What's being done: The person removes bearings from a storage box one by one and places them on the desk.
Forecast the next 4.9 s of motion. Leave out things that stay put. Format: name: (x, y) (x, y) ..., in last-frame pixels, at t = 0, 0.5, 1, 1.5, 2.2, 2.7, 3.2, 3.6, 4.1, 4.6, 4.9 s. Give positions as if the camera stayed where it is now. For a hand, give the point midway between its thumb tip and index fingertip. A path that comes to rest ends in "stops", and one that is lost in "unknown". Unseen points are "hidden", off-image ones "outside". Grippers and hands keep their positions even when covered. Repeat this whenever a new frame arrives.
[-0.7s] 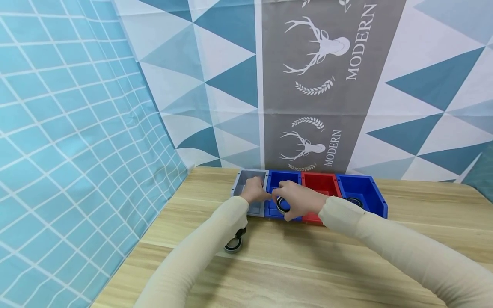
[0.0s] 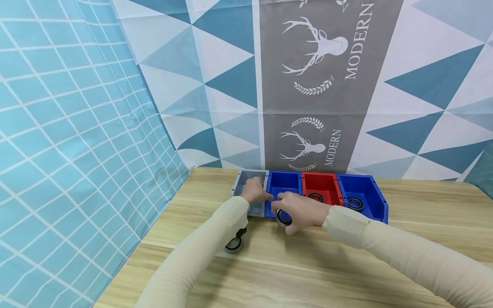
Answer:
black and silver ring bearing: (284, 216) (282, 223) (280, 232) (277, 239) (275, 247) (275, 250) stops
right hand: (275, 225) (273, 233) (271, 241) (269, 248) (267, 257) (270, 258) stops

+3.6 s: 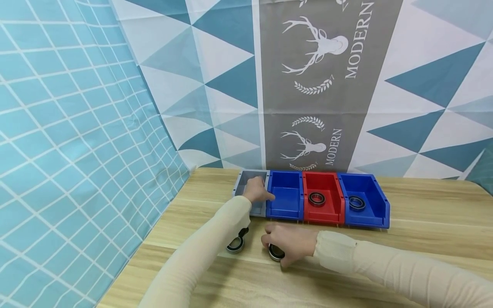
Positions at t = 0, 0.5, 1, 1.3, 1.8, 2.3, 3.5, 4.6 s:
right hand: (271, 260) (270, 261) (270, 262) (270, 262) (270, 262) (269, 262) (285, 239) (323, 206)

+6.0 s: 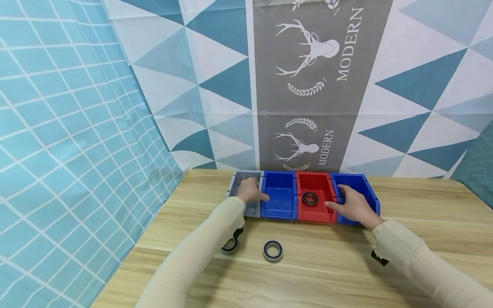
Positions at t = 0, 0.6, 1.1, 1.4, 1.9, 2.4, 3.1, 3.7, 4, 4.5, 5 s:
left hand: (260, 197) (259, 196) (260, 196) (261, 197) (269, 184) (280, 184) (302, 187) (308, 190) (312, 193) (317, 195) (317, 196)

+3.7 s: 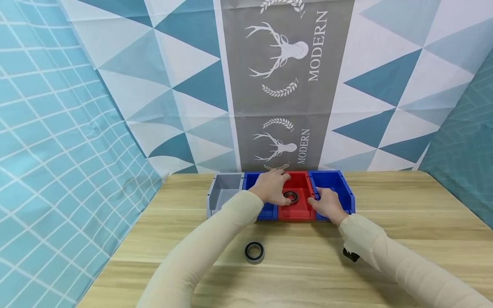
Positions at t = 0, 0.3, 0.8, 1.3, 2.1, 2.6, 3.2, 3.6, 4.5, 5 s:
left hand: (287, 189) (290, 192) (295, 194) (296, 195) (299, 194) (296, 195) (293, 198) (292, 199) (296, 201) (297, 198)

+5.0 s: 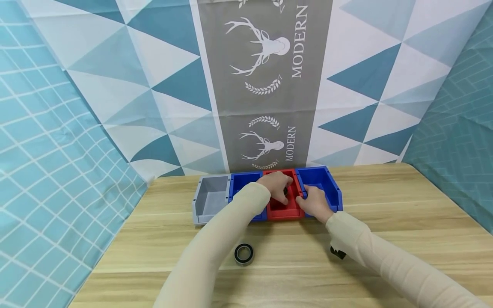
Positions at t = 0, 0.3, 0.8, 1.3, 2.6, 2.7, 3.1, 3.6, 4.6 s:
black and silver ring bearing: (285, 192) (285, 192) (285, 192) (285, 194) (286, 200) (286, 201) (286, 204) (284, 210) (285, 219)
left hand: (285, 197) (285, 196) (286, 197) (286, 197) (287, 205) (288, 206) (288, 209) (287, 213) (286, 225)

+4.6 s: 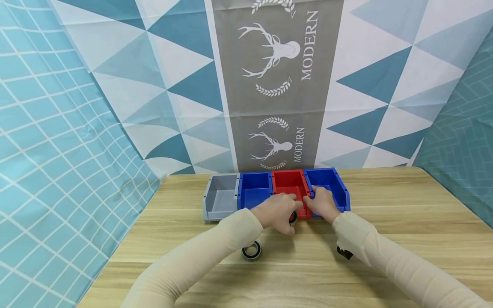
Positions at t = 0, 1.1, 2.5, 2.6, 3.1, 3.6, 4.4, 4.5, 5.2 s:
black and silver ring bearing: (293, 217) (294, 227) (296, 238) (296, 239) (297, 243) (298, 245) (298, 248) stops
left hand: (294, 223) (296, 233) (297, 248) (297, 249) (296, 253) (298, 255) (299, 258) stops

